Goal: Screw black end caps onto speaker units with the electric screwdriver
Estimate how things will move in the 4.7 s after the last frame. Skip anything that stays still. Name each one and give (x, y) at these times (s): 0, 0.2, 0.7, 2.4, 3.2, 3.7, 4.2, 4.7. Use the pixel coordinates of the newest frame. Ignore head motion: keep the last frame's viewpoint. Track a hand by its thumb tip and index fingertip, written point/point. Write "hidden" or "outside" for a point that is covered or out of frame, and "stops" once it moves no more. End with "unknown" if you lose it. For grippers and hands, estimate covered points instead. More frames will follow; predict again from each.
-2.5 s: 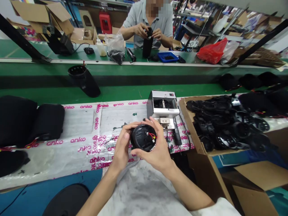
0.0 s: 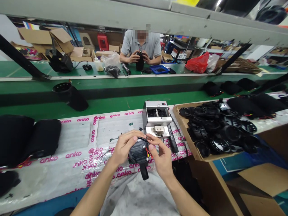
black electric screwdriver: (173, 140) (173, 140) (173, 140) (186, 138) (170, 135) (190, 129) (203, 125) (190, 124)
left hand: (138, 136)/(146, 139) (138, 134)/(146, 138) (142, 133)/(150, 142) (144, 133)/(151, 143) (143, 133)/(147, 144) (144, 132)/(149, 144) (151, 168)/(133, 137) (151, 159)/(136, 134)
right hand: (148, 144)/(147, 143) (148, 143)/(146, 143) (170, 129)/(172, 125) (226, 157)/(188, 145) (172, 134)/(156, 148) unknown

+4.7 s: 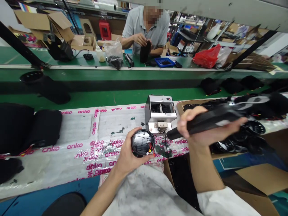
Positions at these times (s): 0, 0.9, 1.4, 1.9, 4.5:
black electric screwdriver: (205, 122) (188, 115) (171, 107) (172, 108) (245, 134)
left hand: (152, 154)/(138, 129) (153, 155)/(139, 129) (154, 154)/(139, 130) (152, 152)/(138, 129) (149, 131)/(151, 132)

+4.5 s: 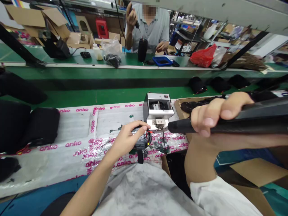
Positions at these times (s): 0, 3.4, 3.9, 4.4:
black cylindrical speaker with strapped end cap: (141, 139) (103, 79) stops
black electric screwdriver: (234, 122) hidden (175, 130) (175, 130)
left hand: (148, 126)/(150, 128) (76, 96)/(69, 87) unknown

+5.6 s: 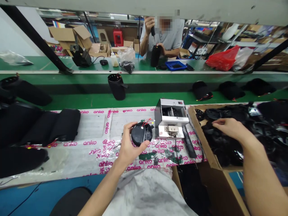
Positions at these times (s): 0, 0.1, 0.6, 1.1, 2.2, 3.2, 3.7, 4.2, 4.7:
black cylindrical speaker unit: (141, 135) (142, 135) (143, 135) (144, 137) (144, 139) (144, 141) (145, 139) (144, 140) (148, 143)
round black end cap with strap: hidden hidden (172, 158) (160, 151) (160, 151) (160, 151) (160, 151) (160, 151) (158, 153)
left hand: (146, 139)/(135, 123) (144, 139)/(138, 123) (140, 126)/(144, 123) (144, 128)/(149, 126) (144, 126)/(140, 131) (143, 129)/(144, 131) (147, 145)/(136, 128) (143, 144)/(137, 129) (155, 145)/(159, 136)
right hand: (213, 124)/(212, 125) (220, 123)/(216, 123) (177, 150)/(171, 148) (166, 132)/(161, 132) (152, 131)/(151, 127) (150, 128)/(151, 128) (149, 146)/(151, 131) (150, 147)/(153, 132) (158, 160)/(155, 150)

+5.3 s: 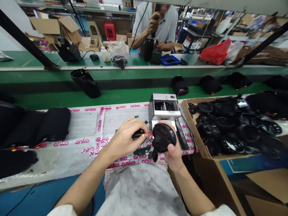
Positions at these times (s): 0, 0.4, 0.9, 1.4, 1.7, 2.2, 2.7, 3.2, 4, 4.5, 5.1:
black electric screwdriver: (181, 136) (181, 136) (181, 136) (181, 136) (181, 136) (181, 136) (181, 136) (181, 136) (181, 136) (179, 129) (217, 143)
round black end cap with strap: (164, 137) (165, 134) (161, 132) (156, 132) (155, 130) (155, 131) (136, 135) (131, 134) (136, 132) (142, 133) (147, 136)
left hand: (146, 132)/(147, 134) (149, 131)/(148, 133) (147, 131)/(148, 134) (141, 136)/(145, 139) (143, 129)/(144, 127) (146, 132)/(147, 130) (136, 130)/(135, 127) (131, 129)/(136, 120) (124, 132)/(134, 124) (135, 120)/(138, 125) (146, 123)/(152, 134)
right hand: (167, 143)/(160, 123) (161, 144)/(164, 122) (154, 145)/(155, 120) (153, 139)/(149, 120) (158, 134)/(152, 119) (150, 141)/(151, 119) (134, 152)/(139, 121) (133, 148)/(137, 122) (140, 143)/(144, 127) (176, 130)/(179, 123) (268, 138)/(215, 135)

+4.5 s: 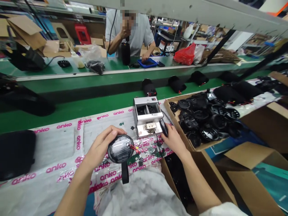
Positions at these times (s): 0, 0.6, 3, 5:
black electric screwdriver: (164, 129) (193, 141) hidden (104, 129)
black cylindrical speaker unit: (121, 149) (125, 151) (127, 151) (130, 152)
round black end cap with strap: (121, 149) (125, 150) (127, 150) (130, 153)
left hand: (117, 130)/(122, 135) (129, 131)/(138, 142) (127, 131)/(132, 137) (141, 157)/(125, 141)
right hand: (162, 131)/(164, 123) (228, 131)/(191, 134) unknown

